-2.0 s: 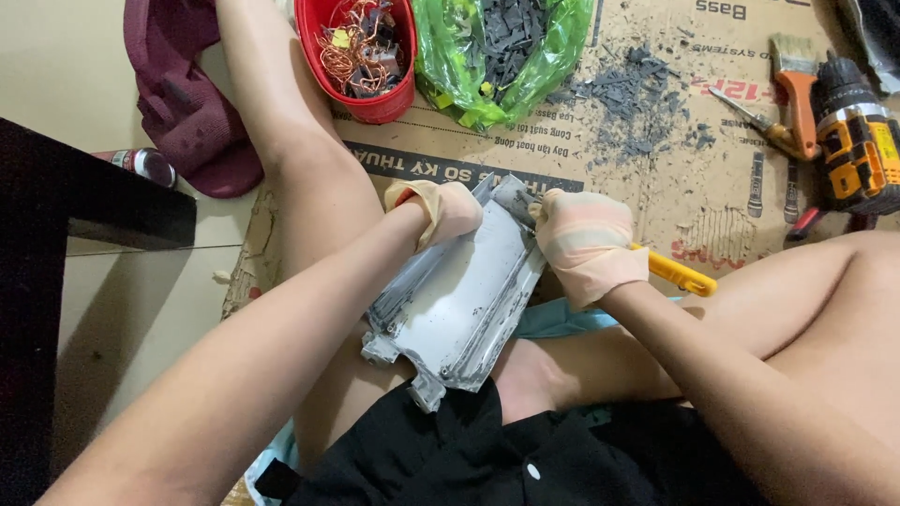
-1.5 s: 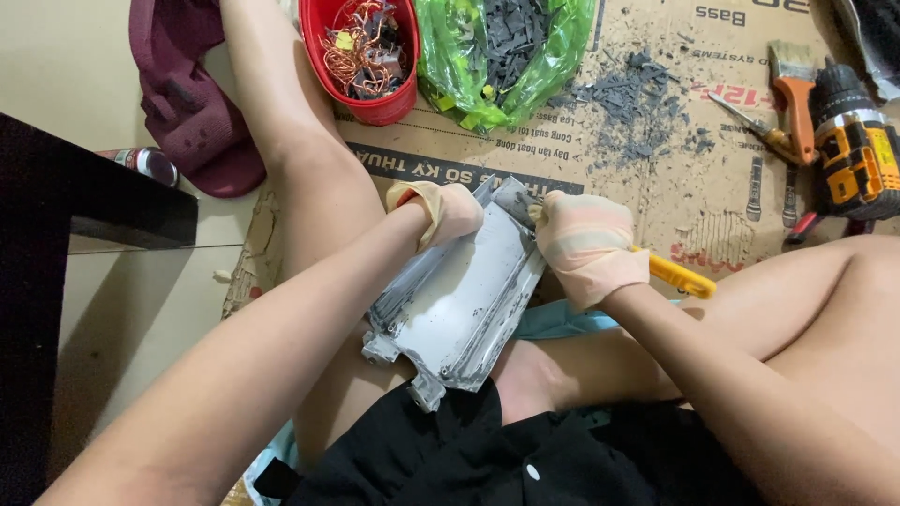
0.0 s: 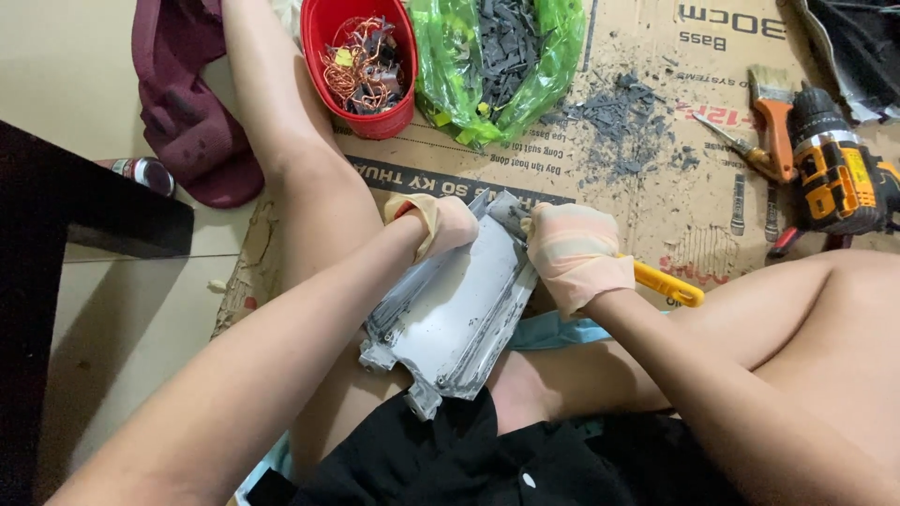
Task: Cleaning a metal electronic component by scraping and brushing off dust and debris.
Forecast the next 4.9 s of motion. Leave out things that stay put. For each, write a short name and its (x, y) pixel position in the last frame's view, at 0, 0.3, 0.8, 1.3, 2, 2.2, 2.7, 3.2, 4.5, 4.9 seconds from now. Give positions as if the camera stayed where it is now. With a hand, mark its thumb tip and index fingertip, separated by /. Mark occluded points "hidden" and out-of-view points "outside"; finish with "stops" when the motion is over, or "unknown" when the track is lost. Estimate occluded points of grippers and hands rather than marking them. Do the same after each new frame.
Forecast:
gray metal casing: (456, 302) (455, 303) (454, 305) (454, 301) (451, 298) (452, 298) (447, 301) (442, 289) (476, 283) (473, 286)
yellow-handled knife: (613, 263) (613, 260) (608, 264) (611, 257) (605, 254) (607, 251) (607, 248) (678, 231) (657, 236) (653, 238)
left hand: (436, 236)/(440, 235) (459, 234)/(446, 242) (440, 231)/(439, 237) (434, 231)/(434, 235) (431, 230)/(435, 230) (430, 228)/(433, 232) (425, 235)/(432, 235) (480, 210)/(436, 214) (464, 221)/(446, 212) (482, 203)/(470, 201)
right hand: (537, 230)/(547, 234) (541, 233)/(546, 231) (537, 233)/(542, 225) (535, 223)/(542, 227) (531, 224)/(534, 225) (531, 224)/(534, 225) (530, 231)/(529, 237) (613, 199)/(619, 182) (609, 222)/(602, 222) (607, 228)/(599, 221)

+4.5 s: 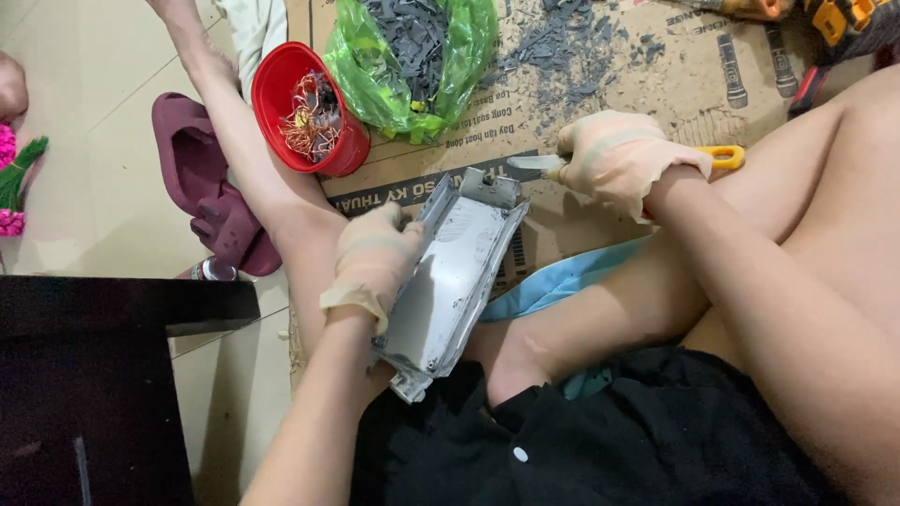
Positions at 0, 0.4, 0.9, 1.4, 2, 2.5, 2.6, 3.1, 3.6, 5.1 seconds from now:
gray metal casing: (449, 281) (448, 285) (422, 287) (420, 256) (418, 229) (425, 221) (423, 223) (413, 191) (416, 193) (432, 186)
yellow-handled knife: (630, 162) (627, 165) (620, 170) (624, 164) (613, 174) (621, 172) (620, 169) (593, 141) (541, 214) (571, 244)
left hand: (416, 225)/(407, 220) (431, 199)/(427, 200) (538, 288)/(494, 242) (478, 256)/(489, 232) (560, 240)/(551, 236) (429, 223)/(448, 242) (420, 220)/(440, 245) (386, 231)/(428, 228) (397, 232)/(451, 251) (419, 218)/(449, 238)
right hand: (558, 170)/(565, 169) (560, 177)/(563, 168) (551, 181)/(555, 168) (551, 171)/(555, 157) (548, 192)/(550, 176) (547, 188)/(564, 183) (547, 177)/(566, 184) (536, 131)/(549, 134) (471, 203)/(491, 197) (491, 223)/(517, 221)

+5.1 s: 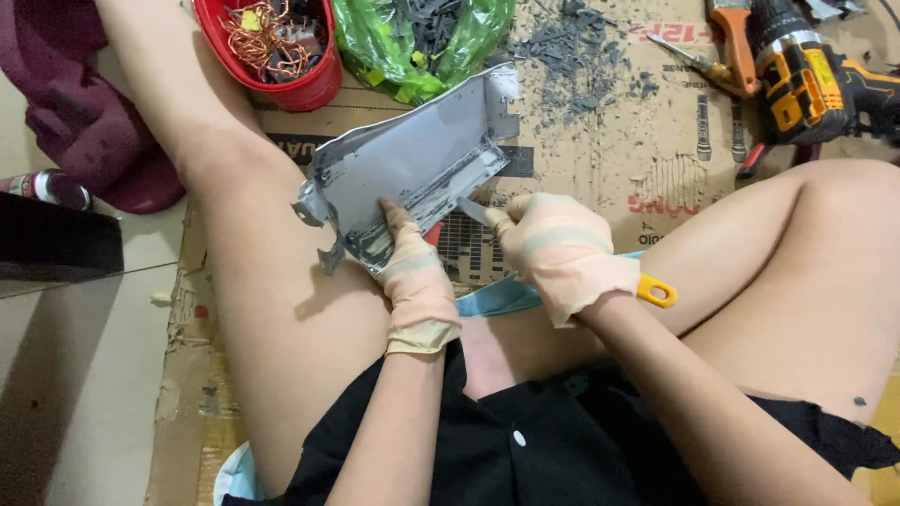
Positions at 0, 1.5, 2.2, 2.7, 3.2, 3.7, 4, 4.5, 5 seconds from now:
gray metal casing: (408, 163) (408, 165) (405, 165) (392, 162) (383, 167) (385, 176) (388, 179) (360, 177) (342, 171)
yellow-handled knife: (565, 250) (554, 249) (566, 247) (583, 247) (614, 211) (586, 245) (602, 245) (615, 186) (589, 195)
left hand: (394, 193)/(405, 224) (384, 203)/(410, 224) (384, 205)/(415, 231) (369, 171)/(374, 205) (355, 178)/(380, 228) (358, 209)/(396, 240) (359, 211)/(385, 231) (362, 214)/(343, 224) (322, 211)/(309, 215)
right hand: (495, 214)/(508, 219) (481, 214)/(495, 221) (494, 213)/(508, 230) (508, 214)/(526, 209) (544, 195)/(546, 185) (533, 223)/(542, 238) (543, 228)/(551, 214) (541, 145)/(558, 162) (511, 176)/(538, 196)

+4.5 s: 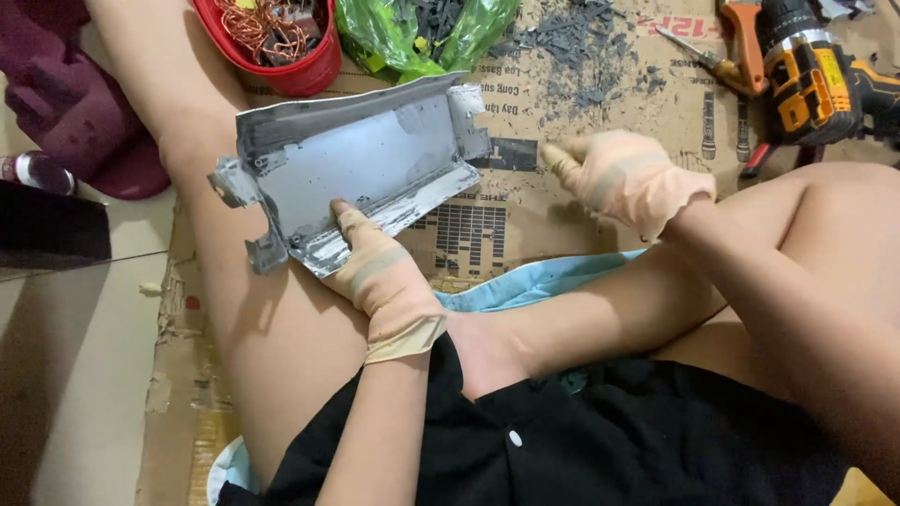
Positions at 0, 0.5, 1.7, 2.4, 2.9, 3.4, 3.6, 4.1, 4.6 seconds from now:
gray metal casing: (359, 169) (340, 161) (354, 166) (363, 152) (372, 153) (375, 151) (386, 164) stops
yellow-handled knife: (619, 186) (592, 193) (572, 205) (542, 157) (599, 73) (607, 142) (587, 192) (576, 202) (575, 200)
left hand: (360, 207)/(339, 216) (320, 203)/(305, 207) (326, 205)/(311, 212) (330, 197)/(331, 205) (345, 194)/(334, 196) (348, 190)/(351, 193) (359, 196)/(368, 200) (362, 181)/(343, 197) (358, 186)/(355, 203)
right hand: (546, 141)/(562, 159) (513, 172)/(540, 194) (498, 177)/(529, 207) (486, 161)/(502, 163) (572, 96)/(576, 111) (510, 101)/(549, 146) (498, 174)/(538, 203) (494, 173)/(532, 209) (495, 177)/(537, 210)

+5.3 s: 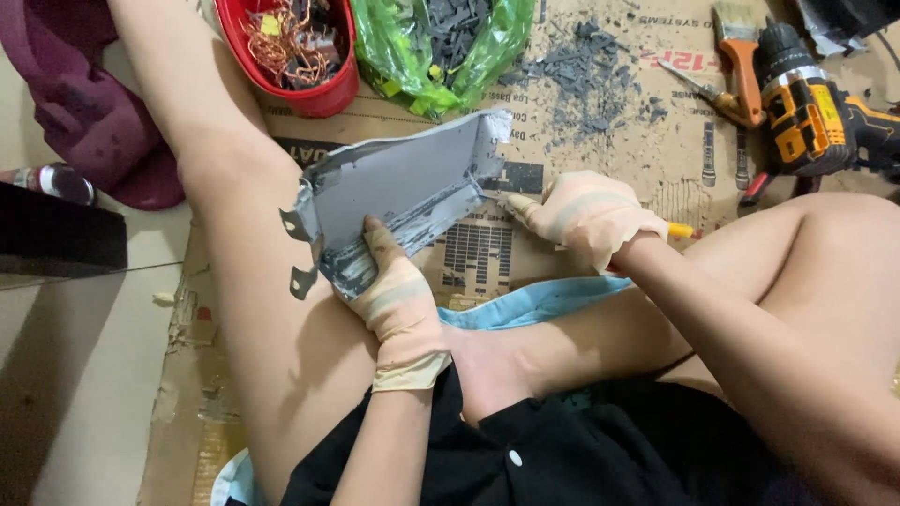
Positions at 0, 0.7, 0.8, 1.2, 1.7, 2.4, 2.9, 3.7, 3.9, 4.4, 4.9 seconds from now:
yellow-handled knife: (585, 214) (581, 210) (580, 211) (585, 214) (581, 216) (631, 175) (619, 240) (624, 239) (620, 240) (614, 256) (620, 264)
left hand: (373, 206)/(356, 217) (367, 215)/(362, 217) (366, 218)/(365, 220) (365, 218)/(359, 219) (362, 215)/(358, 217) (331, 175)/(329, 200) (334, 180)/(336, 195) (347, 184)/(333, 199) (346, 192)/(329, 203) (354, 192)/(339, 206) (354, 187)/(340, 206)
right hand: (514, 196)/(553, 228) (504, 195)/(548, 231) (506, 194)/(551, 230) (506, 198)/(547, 231) (509, 197)/(555, 226) (571, 165)/(572, 157) (569, 230)/(558, 232) (584, 268)/(585, 269) (565, 258)/(577, 269) (560, 261)/(576, 274) (565, 284)/(573, 289)

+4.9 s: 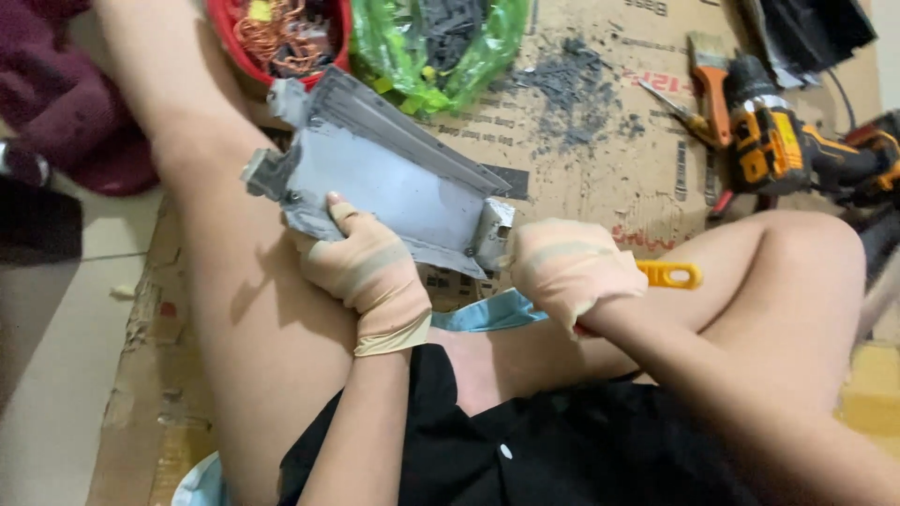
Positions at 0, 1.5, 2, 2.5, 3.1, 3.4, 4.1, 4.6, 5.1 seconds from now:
gray metal casing: (387, 177) (375, 172) (374, 180) (372, 173) (359, 163) (363, 155) (357, 150) (363, 155) (386, 169)
yellow-handled knife: (591, 264) (581, 264) (581, 254) (595, 252) (584, 235) (589, 233) (558, 252) (562, 217) (596, 232)
left hand: (329, 174)/(311, 194) (313, 173)/(292, 186) (312, 174)/(305, 187) (304, 180)/(291, 190) (271, 164)/(262, 179) (282, 161)/(266, 186) (276, 162)/(264, 188) (286, 172)/(269, 184) (311, 162)/(289, 170)
right hand: (539, 282)/(546, 288) (533, 266)/(536, 277) (523, 259)/(539, 275) (526, 256)/(539, 263) (519, 222)/(516, 217) (531, 241)/(531, 228) (534, 268)/(523, 235) (515, 233)/(521, 230) (548, 231)/(540, 230)

